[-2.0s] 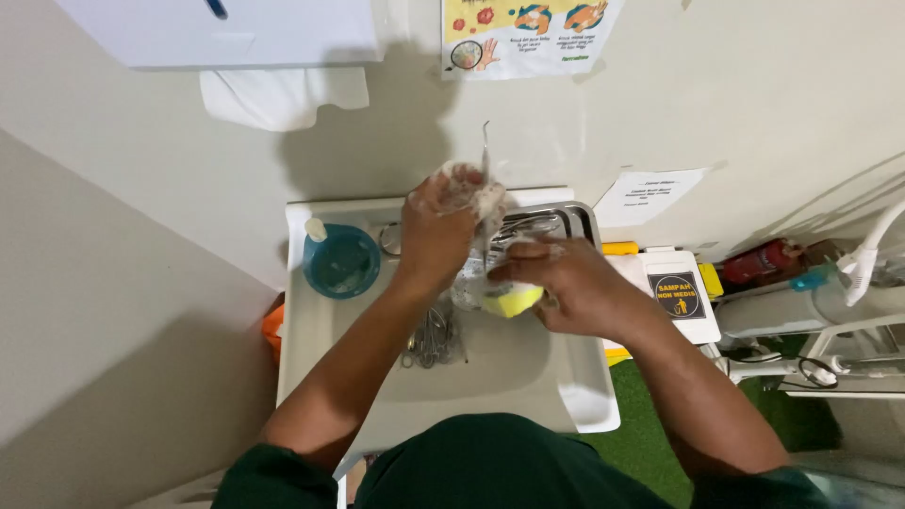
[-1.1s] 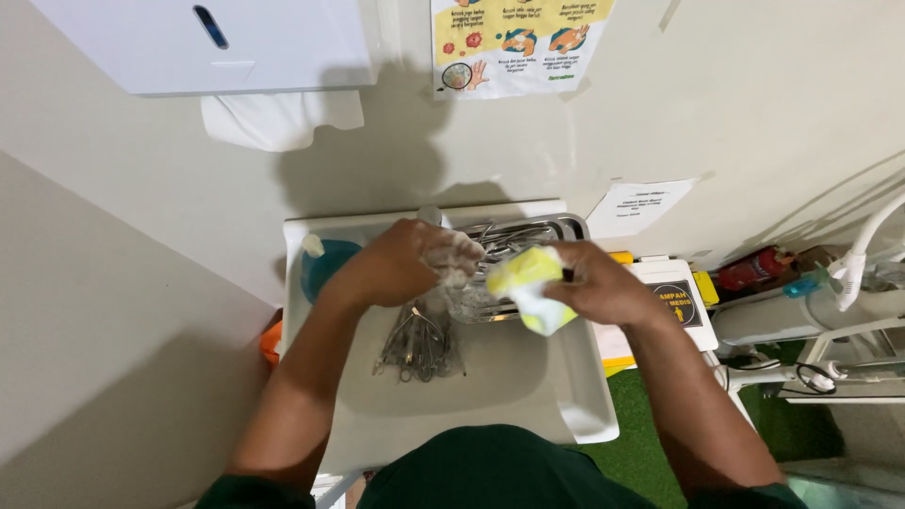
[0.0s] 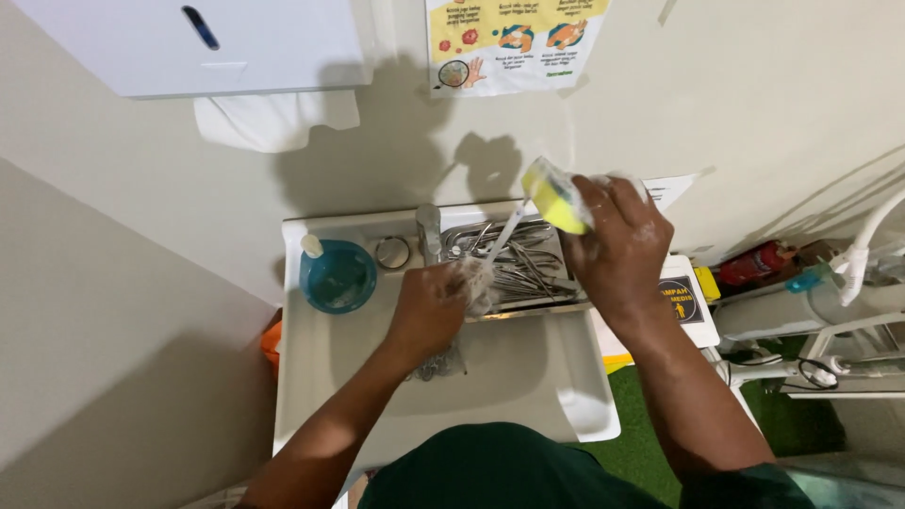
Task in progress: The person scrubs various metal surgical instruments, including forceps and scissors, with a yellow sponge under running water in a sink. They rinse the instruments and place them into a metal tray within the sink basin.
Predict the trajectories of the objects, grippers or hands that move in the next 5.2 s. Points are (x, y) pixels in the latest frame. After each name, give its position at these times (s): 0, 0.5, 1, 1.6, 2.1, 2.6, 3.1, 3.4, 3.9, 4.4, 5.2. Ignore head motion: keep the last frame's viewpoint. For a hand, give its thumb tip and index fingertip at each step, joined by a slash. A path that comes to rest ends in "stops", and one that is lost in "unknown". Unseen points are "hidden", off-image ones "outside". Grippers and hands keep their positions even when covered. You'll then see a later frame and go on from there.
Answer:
yellow sponge with green scouring side: (557, 198) (506, 264) (509, 267) (553, 201) (504, 263) (576, 247) (573, 257) (579, 259) (571, 266) (540, 287) (541, 320)
metal dental probe with blue band: (499, 243) (497, 228) (501, 221) (507, 243) (503, 217) (507, 232) (515, 252) (517, 250) (511, 250) (484, 221) (442, 238)
left hand: (462, 288)/(465, 292) (476, 278)/(481, 267) (475, 270)/(481, 262) (490, 275)/(498, 259) (477, 269)/(480, 257) (480, 271)/(496, 264) (487, 285)/(502, 274) (489, 284)/(501, 275) (482, 275)/(493, 268) (452, 216)/(462, 202) (440, 275)/(454, 263)
right hand: (561, 208)/(574, 177) (523, 256)/(507, 240) (534, 281)/(507, 248) (558, 206)/(559, 181) (520, 268)/(504, 246) (579, 225)/(565, 193) (557, 214)/(548, 195) (569, 210)/(552, 198) (553, 216)/(543, 216) (543, 242)/(536, 223) (535, 297)/(534, 275)

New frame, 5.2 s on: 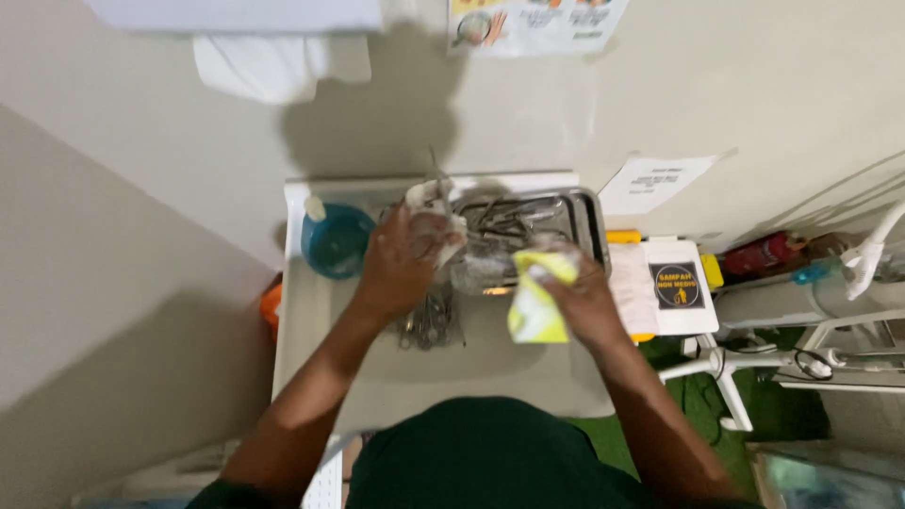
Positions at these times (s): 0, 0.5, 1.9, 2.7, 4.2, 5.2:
yellow sponge with green scouring side: (540, 297) (556, 307) (578, 321) (533, 289) (537, 303) (588, 246)
slim straight-handled dental instrument: hidden hidden hidden hidden (439, 283) (497, 214)
left hand: (438, 245)/(453, 233) (401, 324)/(402, 319) (475, 245)/(469, 252) (442, 307)/(444, 296) (443, 278)/(448, 275) (486, 202)/(494, 171)
right hand: (535, 273)/(536, 250) (561, 308)/(567, 290) (583, 318)/(587, 301) (535, 275)/(532, 264) (539, 283)/(537, 286) (600, 233)/(598, 202)

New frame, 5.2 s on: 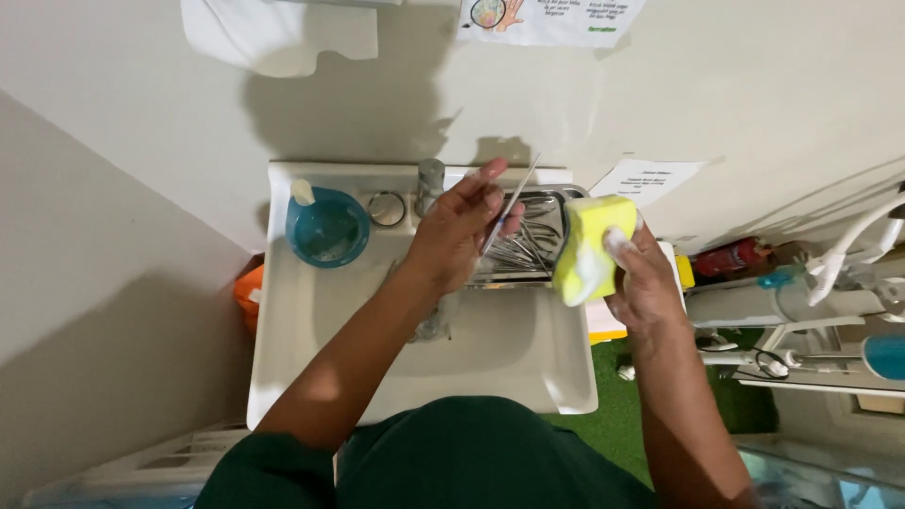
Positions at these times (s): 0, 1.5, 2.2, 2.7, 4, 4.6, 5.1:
yellow sponge with green scouring side: (594, 247) (543, 260) (549, 255) (540, 260) (526, 279) (543, 230) (536, 244)
slim straight-handled dental instrument: (505, 212) (487, 178) (494, 189) (498, 190) (512, 237) (520, 227) (527, 218)
left hand: (496, 199)/(503, 167) (485, 139)/(500, 130) (495, 147)/(510, 138) (501, 149)/(518, 147) (485, 276)/(499, 246) (499, 267)/(499, 266) (496, 266)/(507, 255)
right hand: (608, 235)/(604, 204) (576, 267)/(536, 249) (573, 252)/(536, 242) (558, 274)/(531, 254) (537, 290)/(522, 255) (559, 243)/(556, 205) (543, 254)/(539, 210)

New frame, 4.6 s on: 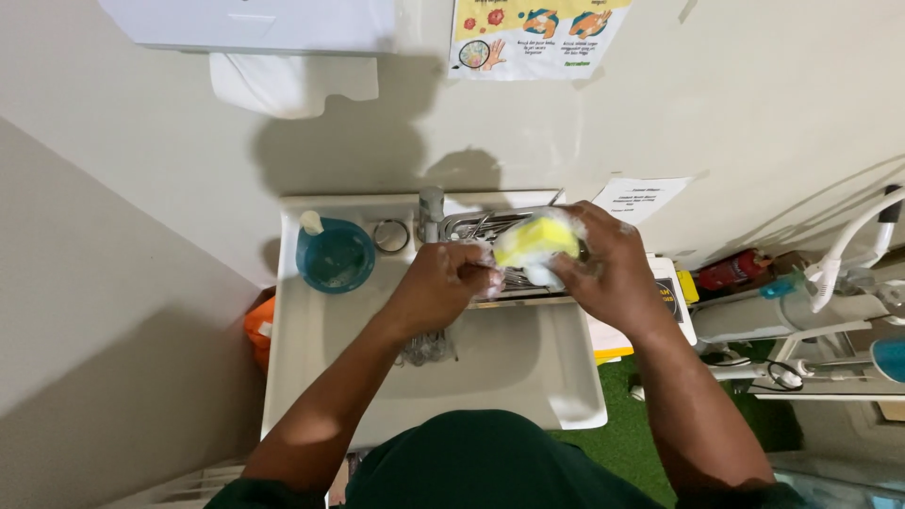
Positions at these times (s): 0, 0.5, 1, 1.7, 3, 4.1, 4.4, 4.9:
yellow sponge with green scouring side: (537, 245) (531, 258) (581, 225) (526, 246) (489, 296) (558, 323) (583, 327) (578, 328)
slim straight-handled dental instrument: (517, 243) (523, 234) (507, 237) (516, 226) (430, 244) hidden hidden hidden
left hand: (498, 281)/(498, 281) (495, 281)/(505, 270) (492, 277)/(499, 266) (492, 268)/(504, 278) (441, 252)/(453, 245) (428, 340)/(420, 335) (472, 259)/(471, 251) (468, 246)/(458, 247)
right hand: (553, 256)/(549, 221) (538, 267)/(532, 226) (584, 242)/(578, 203) (536, 258)/(527, 216) (519, 296)/(485, 282) (562, 328)/(556, 299) (586, 328)/(580, 311) (579, 330)/(578, 313)

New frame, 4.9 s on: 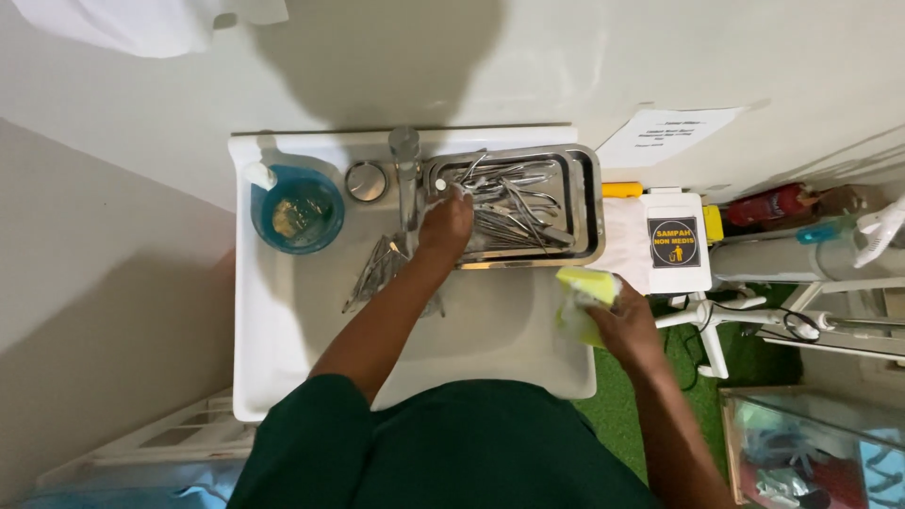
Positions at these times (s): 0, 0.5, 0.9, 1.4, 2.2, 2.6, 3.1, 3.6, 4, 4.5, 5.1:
yellow sponge with green scouring side: (584, 303) (531, 278) (572, 183) (530, 221) (427, 260) (425, 245) (462, 247) (430, 231) (469, 253) (513, 240) (502, 232)
metal dental tweezers: hidden (471, 240) (502, 233) (493, 220) (328, 258) (304, 270) (316, 268) (317, 266) (383, 242) (460, 220) (495, 224)
left hand: (467, 197)/(457, 197) (464, 246)/(473, 221) (466, 267)/(479, 243) (465, 259)/(485, 235) (319, 296)/(332, 275) (306, 301)/(319, 285) (318, 291)/(338, 281) (322, 292)/(338, 281) (372, 266)/(385, 242) (453, 252)/(459, 228) (474, 264)/(472, 246)
right hand: (585, 305)/(586, 285) (533, 280)/(530, 256) (567, 188)/(581, 160) (544, 235)/(546, 189) (432, 246)/(432, 252) (430, 228)/(427, 224) (458, 233)/(472, 215) (424, 240)/(437, 193) (473, 233)/(472, 223) (565, 225)/(518, 193) (536, 217)/(481, 226)

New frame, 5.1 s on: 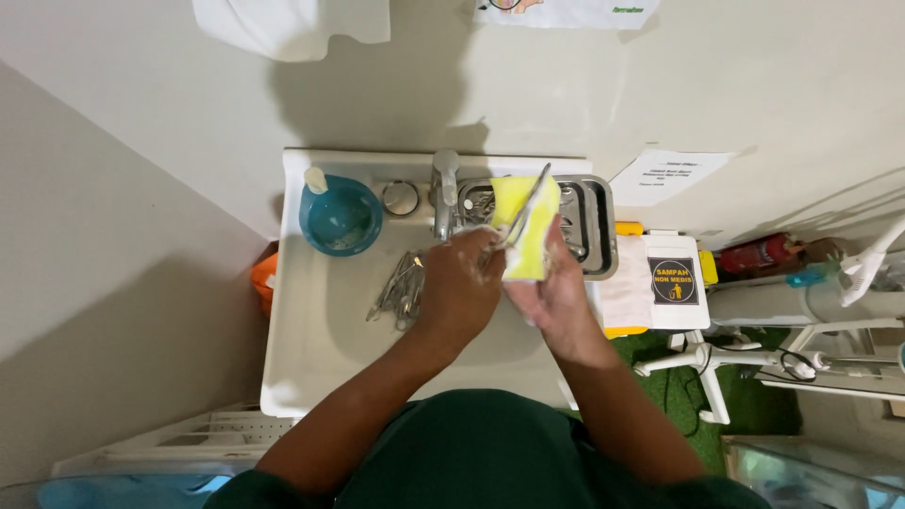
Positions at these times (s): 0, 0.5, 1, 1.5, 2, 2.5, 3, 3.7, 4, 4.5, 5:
yellow sponge with green scouring side: (526, 226) (582, 171) (503, 229) (492, 259) (523, 240) (517, 231) (564, 242) (538, 212) (562, 187) (527, 215) (546, 197)
metal dental tweezers: (520, 219) (519, 256) (502, 221) (482, 230) (478, 229) (481, 205) (437, 192) (499, 209) (501, 215) (490, 222) (494, 220)
left hand: (502, 254)/(499, 238) (489, 291)/(489, 282) (483, 247)/(482, 245) (479, 210)/(478, 172) (474, 204)/(476, 188) (472, 198)/(485, 180) (421, 193)/(407, 186) (487, 240)/(494, 210) (486, 243)/(495, 213) (484, 240)/(489, 210) (483, 217)/(496, 205)
right hand: (556, 215)/(508, 220) (624, 160)/(579, 138) (529, 230)/(495, 221) (507, 249)/(486, 232) (524, 246)/(534, 206) (514, 249)/(518, 212) (557, 244)/(567, 215) (532, 265)/(542, 226) (547, 236)/(566, 198) (523, 259)/(537, 220) (530, 242)/(550, 199)

